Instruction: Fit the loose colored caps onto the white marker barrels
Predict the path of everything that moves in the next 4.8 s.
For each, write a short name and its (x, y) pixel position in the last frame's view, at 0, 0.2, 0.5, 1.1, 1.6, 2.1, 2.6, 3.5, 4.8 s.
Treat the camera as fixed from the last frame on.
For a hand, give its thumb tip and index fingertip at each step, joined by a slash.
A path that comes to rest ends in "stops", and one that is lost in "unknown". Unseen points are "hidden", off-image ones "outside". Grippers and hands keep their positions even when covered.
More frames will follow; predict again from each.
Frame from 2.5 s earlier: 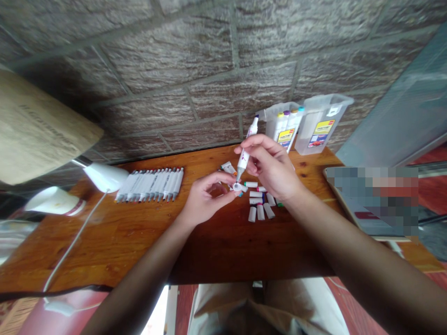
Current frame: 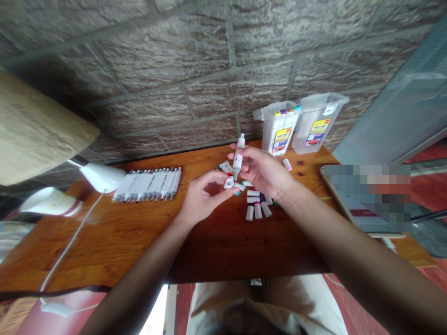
white marker barrel: (239, 156) (237, 162) (236, 163) (242, 154) (247, 150) (247, 152) (250, 151) stops
left hand: (239, 191)/(231, 183) (239, 192)/(232, 184) (238, 192)/(233, 184) (238, 191)/(238, 183) (240, 193)/(241, 187) (239, 193)/(241, 186) (241, 192)/(237, 183) (236, 188)/(243, 183) (239, 190)/(234, 181)
right hand: (237, 151)/(233, 147) (234, 155)/(232, 153) (232, 156)/(231, 154) (242, 148)/(232, 139) (249, 143)/(239, 136) (249, 142)/(240, 136) (246, 141)/(242, 136) (252, 142)/(244, 140) (247, 141)/(242, 137)

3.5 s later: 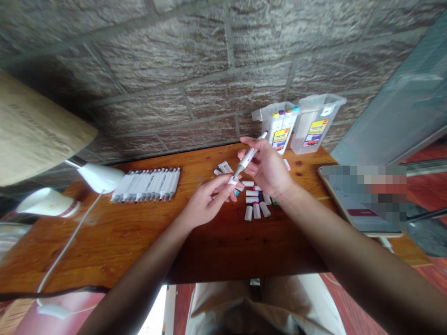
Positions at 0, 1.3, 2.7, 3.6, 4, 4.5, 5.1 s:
white marker barrel: (250, 154) (250, 152) (244, 152) (242, 151) (234, 157) stops
white cap with purple end: (233, 181) (228, 183) (219, 172) (230, 175) (241, 183) (242, 177) (243, 169)
left hand: (235, 187)/(241, 182) (237, 190)/(232, 181) (225, 178)/(223, 169) (231, 181)/(231, 180) (215, 168)/(212, 186) (216, 168)/(214, 184) (218, 170)/(217, 183)
right hand: (250, 141)/(242, 139) (245, 140)/(240, 136) (221, 159)/(224, 163) (224, 155)/(224, 167) (222, 154)/(228, 171) (225, 154)/(226, 159) (228, 146)/(224, 161)

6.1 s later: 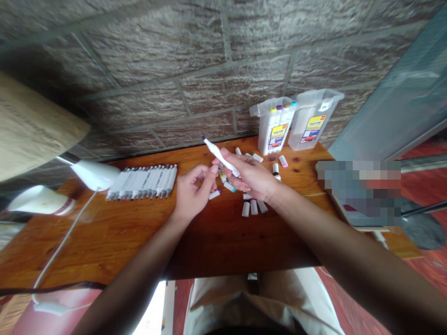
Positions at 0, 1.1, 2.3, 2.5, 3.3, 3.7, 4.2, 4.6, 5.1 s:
white marker barrel: (219, 156) (208, 164) (214, 168) (211, 166) (209, 164) (207, 167) (208, 167) (201, 161) (195, 161)
white cap with purple end: (235, 172) (229, 183) (239, 187) (241, 178) (226, 174) (228, 179) (229, 178) (223, 172) (218, 170)
left hand: (217, 170)/(216, 183) (208, 169)/(216, 188) (218, 168)/(216, 178) (214, 165)/(214, 173) (210, 161)/(210, 177) (209, 164)/(202, 183) (209, 161)/(206, 180) (200, 156)/(197, 178) (192, 151)/(198, 165)
right hand: (219, 148)/(216, 167) (211, 163)/(219, 189) (219, 148)/(215, 176) (224, 143)/(220, 161) (213, 160)/(213, 177) (212, 161)/(210, 178) (210, 164)/(216, 175) (211, 161)/(211, 175) (213, 160)/(207, 177)

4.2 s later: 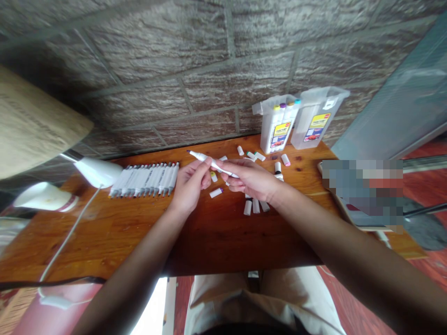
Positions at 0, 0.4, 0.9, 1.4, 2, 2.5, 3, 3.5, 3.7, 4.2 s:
white marker barrel: (210, 164) (204, 158) (197, 158) (200, 157) (212, 164) (213, 162) (221, 154) (213, 157) (213, 157) (190, 162)
white cap with purple end: (232, 175) (225, 168) (221, 167) (224, 168) (230, 178) (230, 176) (234, 171) (217, 179) (210, 182) (196, 189)
left hand: (212, 158)/(208, 177) (203, 152)/(199, 175) (195, 148)/(201, 162) (201, 149)/(204, 166) (215, 160)/(222, 167) (211, 159)/(218, 176) (212, 158)/(218, 167) (211, 160)/(220, 165) (212, 160)/(222, 160) (185, 141)/(195, 156)
right hand: (213, 161)/(219, 172) (214, 157)/(213, 172) (215, 156)/(209, 174) (216, 159)/(211, 173) (213, 161)/(220, 176) (214, 158)/(215, 176) (221, 147)/(216, 168) (215, 156)/(216, 175) (214, 157)/(218, 177) (218, 163)/(218, 172)

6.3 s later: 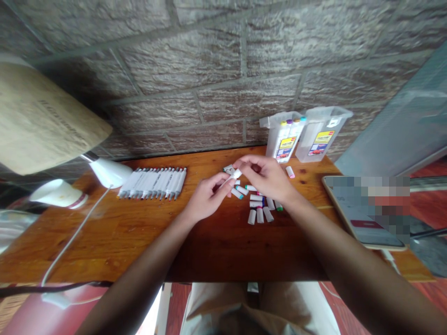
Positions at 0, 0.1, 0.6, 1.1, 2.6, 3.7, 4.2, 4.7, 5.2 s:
white marker barrel: (225, 183) (226, 183) (227, 182) (228, 180) (260, 177) (243, 160) (243, 159) (236, 155) (246, 162)
white cap with purple end: hidden hidden hidden hidden (246, 197) (229, 178) (231, 181) (226, 177) (230, 182)
white cap with purple end: (238, 172) (244, 169) (241, 174) (246, 166) (274, 156) (256, 140) (258, 134) (246, 130) (263, 140)
left hand: (236, 181)/(234, 186) (237, 183)/(235, 188) (237, 185)/(235, 184) (237, 183)/(233, 182) (252, 208)/(244, 204) (236, 182)/(235, 179) (237, 186)/(238, 183) (233, 181)/(233, 180) (236, 186)/(234, 182)
right hand: (237, 164)/(233, 169) (234, 167)/(231, 173) (234, 164)/(232, 178) (230, 174)/(235, 173) (277, 134)/(257, 155) (235, 158)/(235, 155) (248, 145)/(234, 156) (287, 129)/(258, 135) (282, 130)/(256, 134)

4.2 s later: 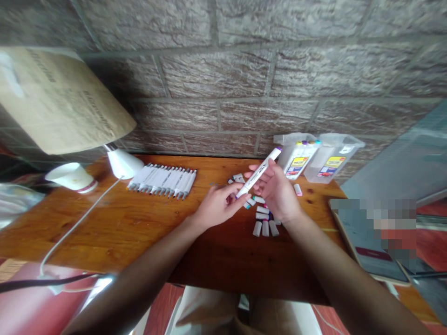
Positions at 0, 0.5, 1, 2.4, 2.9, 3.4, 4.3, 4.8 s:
white marker barrel: (258, 174) (251, 168) (260, 177) (224, 182) (237, 200) (237, 199) (258, 167) (316, 140)
white cap with purple end: (242, 193) (238, 188) (241, 193) (210, 162) (236, 175) (235, 175) (244, 184) (288, 131)
white cap with purple end: (275, 154) (264, 148) (279, 159) (239, 201) (239, 225) (240, 226) (275, 148) (347, 150)
left hand: (248, 198)/(248, 195) (245, 193)/(244, 192) (247, 198)/(244, 194) (220, 161)/(217, 172) (241, 179)/(241, 183) (235, 175)/(233, 192) (250, 190)/(247, 197) (246, 187)/(245, 187)
right hand: (266, 162)/(250, 169) (303, 153)/(274, 154) (298, 153)/(274, 153) (236, 194)/(232, 189) (226, 204)/(226, 208) (228, 200)/(221, 201) (259, 167)/(258, 164) (318, 143)/(332, 142)

